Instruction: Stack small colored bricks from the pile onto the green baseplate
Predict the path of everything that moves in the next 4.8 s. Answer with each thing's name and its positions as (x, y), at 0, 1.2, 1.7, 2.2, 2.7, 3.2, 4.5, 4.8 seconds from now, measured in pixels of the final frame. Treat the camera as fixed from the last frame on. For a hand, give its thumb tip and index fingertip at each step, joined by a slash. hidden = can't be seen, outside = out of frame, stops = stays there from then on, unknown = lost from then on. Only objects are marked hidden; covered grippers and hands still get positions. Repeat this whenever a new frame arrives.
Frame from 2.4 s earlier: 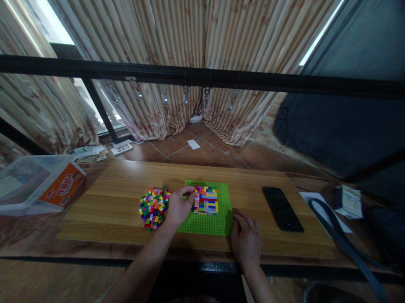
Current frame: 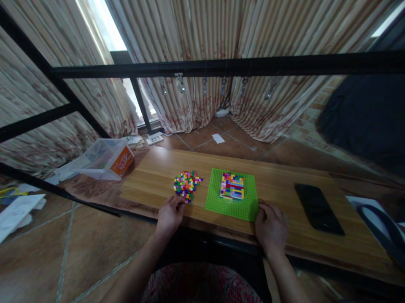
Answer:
small pink brick: (182, 202) (222, 175) (223, 176) (224, 177) (224, 177) hidden hidden hidden
small red brick: hidden hidden hidden hidden hidden (184, 190) (200, 184) (224, 175)
left hand: (182, 205)/(185, 204) (220, 178)/(223, 178) (221, 178)/(223, 178) (226, 179)/(224, 177) (223, 176)/(222, 179) (186, 194)/(185, 193) (199, 188)/(203, 187) (221, 178)/(226, 177)

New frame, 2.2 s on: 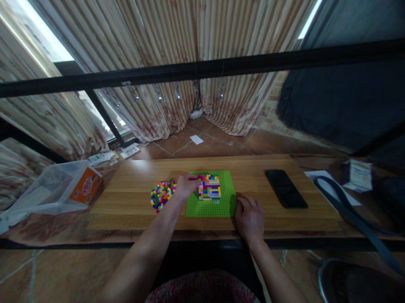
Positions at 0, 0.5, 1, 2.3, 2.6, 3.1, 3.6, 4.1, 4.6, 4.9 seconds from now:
small red brick: hidden hidden (161, 204) (176, 193) (198, 178) (204, 179) (202, 179) (196, 179) (201, 180) (201, 181)
left hand: (202, 181)/(200, 180) (200, 179)/(199, 182) (163, 207)/(163, 206) (176, 197)/(180, 196) (196, 182)/(201, 180) (200, 180)/(205, 179) (200, 181)/(204, 179) (196, 181)/(198, 178) stops
right hand: (240, 203)/(236, 199) (240, 203)/(235, 199) (240, 204)/(236, 200) (240, 203)/(236, 200) (240, 203)/(236, 199) (240, 204)/(235, 199) (240, 204)/(236, 199) (240, 201)/(237, 197) (208, 185)/(204, 181) (205, 185)/(202, 182)

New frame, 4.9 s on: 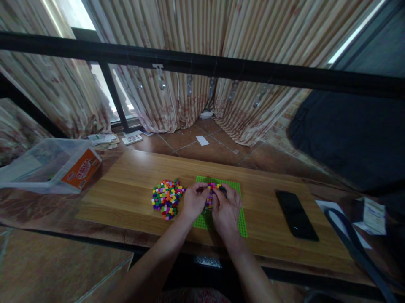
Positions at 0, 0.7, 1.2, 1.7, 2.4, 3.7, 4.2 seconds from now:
right hand: (215, 195)/(211, 190) (216, 186)/(213, 190) (215, 190)/(210, 188) (216, 188)/(212, 189) stops

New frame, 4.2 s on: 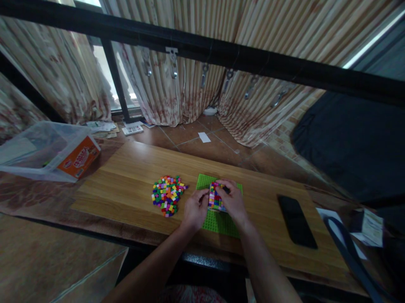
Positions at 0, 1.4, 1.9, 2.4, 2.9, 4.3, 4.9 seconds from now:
small dark purple brick: (187, 186) (187, 186) (187, 186) (187, 186) (187, 188) (215, 188) (216, 188)
left hand: (206, 196)/(211, 192) (206, 197)/(211, 192) (205, 197)/(212, 193) (153, 190)/(155, 184) (139, 186)/(144, 182) stops
right hand: (217, 187)/(215, 183) (217, 186)/(215, 183) (217, 187)/(214, 183) (210, 191)/(203, 187) (191, 192)/(184, 190) (217, 191)/(213, 188) (217, 187)/(215, 186)

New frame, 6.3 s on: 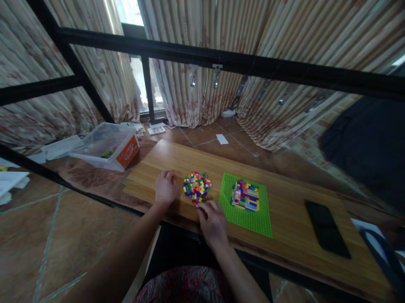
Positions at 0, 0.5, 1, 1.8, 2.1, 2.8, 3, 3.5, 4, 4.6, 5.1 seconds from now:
small magenta brick: (197, 205) (198, 201) (199, 202) (244, 187) (244, 185) (246, 184) (247, 185) (246, 186) (247, 185) hidden hidden
right hand: (201, 209)/(196, 207) (199, 202)/(196, 206) (202, 201)/(199, 204) (246, 187)/(240, 186) (245, 185)/(242, 184) (248, 184)/(246, 182) (247, 184)/(247, 183) (246, 185)/(248, 184) (246, 185)/(248, 183) (219, 202)/(215, 201) (205, 205)/(200, 207)

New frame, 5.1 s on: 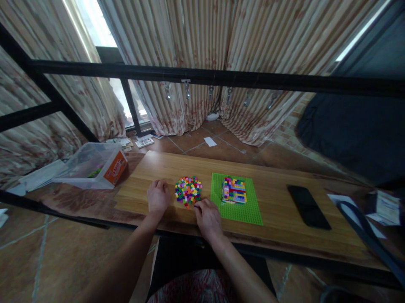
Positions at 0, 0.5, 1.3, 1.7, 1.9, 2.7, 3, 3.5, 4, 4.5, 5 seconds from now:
small blue-violet brick: (195, 205) (233, 190) (231, 184) (234, 181) (234, 181) (233, 180) (233, 181) (233, 181) (232, 182) hidden hidden
right hand: (197, 208)/(193, 210) (234, 192)/(231, 190) (232, 184)/(229, 182) (233, 181)/(231, 181) (233, 182)/(231, 181) (233, 182)/(231, 180) (233, 182)/(232, 180) (233, 183)/(231, 179) (233, 183)/(231, 180) (207, 199)/(203, 197) (201, 201)/(198, 200)

